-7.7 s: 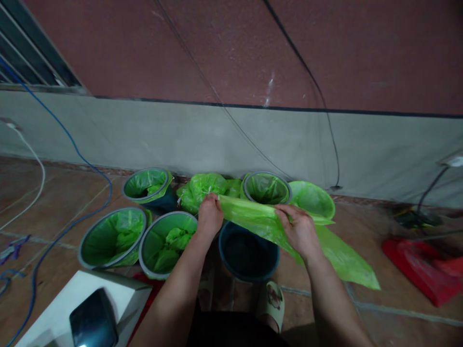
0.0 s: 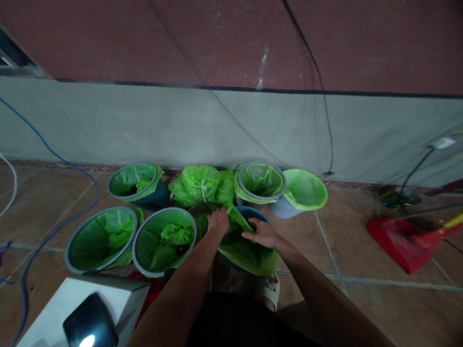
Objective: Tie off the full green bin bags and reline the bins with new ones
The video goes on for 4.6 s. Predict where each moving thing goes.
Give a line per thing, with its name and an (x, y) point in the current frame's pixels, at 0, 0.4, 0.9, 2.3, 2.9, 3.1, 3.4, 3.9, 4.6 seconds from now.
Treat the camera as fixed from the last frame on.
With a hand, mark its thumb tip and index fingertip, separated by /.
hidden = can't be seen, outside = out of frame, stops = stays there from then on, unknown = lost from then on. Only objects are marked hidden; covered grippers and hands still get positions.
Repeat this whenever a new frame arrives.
green plastic bin bag: (247, 246) (248, 246) (250, 251) (256, 251) (249, 241) (249, 243) (249, 245) (249, 245) (254, 239)
left hand: (225, 219)/(225, 214) (216, 214)/(217, 217) (234, 214)/(234, 218) (236, 211)/(237, 214) (212, 207)/(214, 205) (218, 207)/(219, 207) (228, 208)/(226, 211) (233, 209)/(232, 213) (221, 211)/(222, 211)
right hand: (246, 234)/(246, 225) (273, 222)/(272, 224) (252, 216)/(249, 200) (250, 210)/(245, 211) (275, 211)/(273, 215) (266, 221)/(264, 212) (253, 212)/(252, 215) (249, 217)/(248, 203) (262, 213)/(262, 208)

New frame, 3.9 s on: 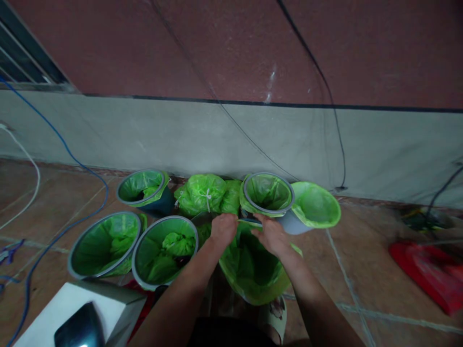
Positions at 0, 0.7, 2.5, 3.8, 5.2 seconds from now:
green plastic bin bag: (253, 262) (258, 256) (252, 271) (253, 277) (250, 249)
left hand: (237, 222)/(236, 226) (225, 222)/(226, 222) (242, 225)/(243, 227) (251, 226)/(249, 232) (231, 219)/(230, 222)
right hand: (254, 231)/(253, 216) (268, 227)/(268, 222) (263, 233)/(259, 222) (255, 232)/(255, 238) (267, 222)/(267, 225)

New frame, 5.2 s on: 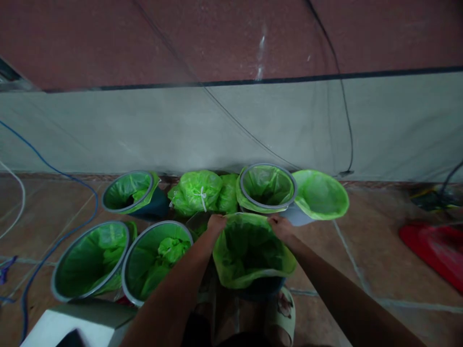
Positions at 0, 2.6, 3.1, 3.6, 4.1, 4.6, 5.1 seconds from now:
green plastic bin bag: (252, 251) (250, 262) (252, 260) (247, 256) (252, 260) (249, 260) (251, 265)
right hand: (268, 219)/(268, 223) (275, 296)/(273, 287) (291, 286)/(283, 286) (282, 285)/(278, 287) (295, 259)/(287, 255) (282, 257)/(283, 244) unknown

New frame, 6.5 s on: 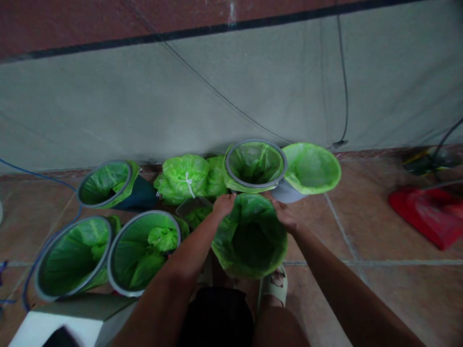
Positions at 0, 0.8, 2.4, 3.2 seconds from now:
left hand: (235, 194)/(234, 203) (237, 207)/(232, 195) (239, 193)/(238, 200) (232, 210)/(236, 208)
right hand: (272, 198)/(264, 199) (270, 209)/(271, 199) unknown

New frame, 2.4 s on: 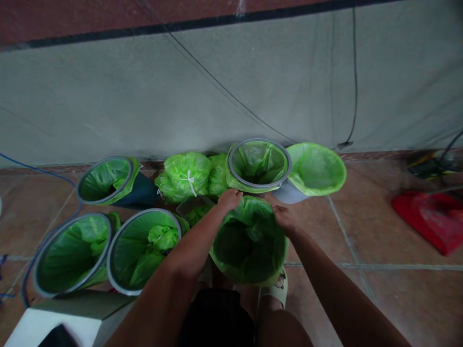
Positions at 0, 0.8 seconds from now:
left hand: (242, 193)/(241, 200) (234, 210)/(239, 208)

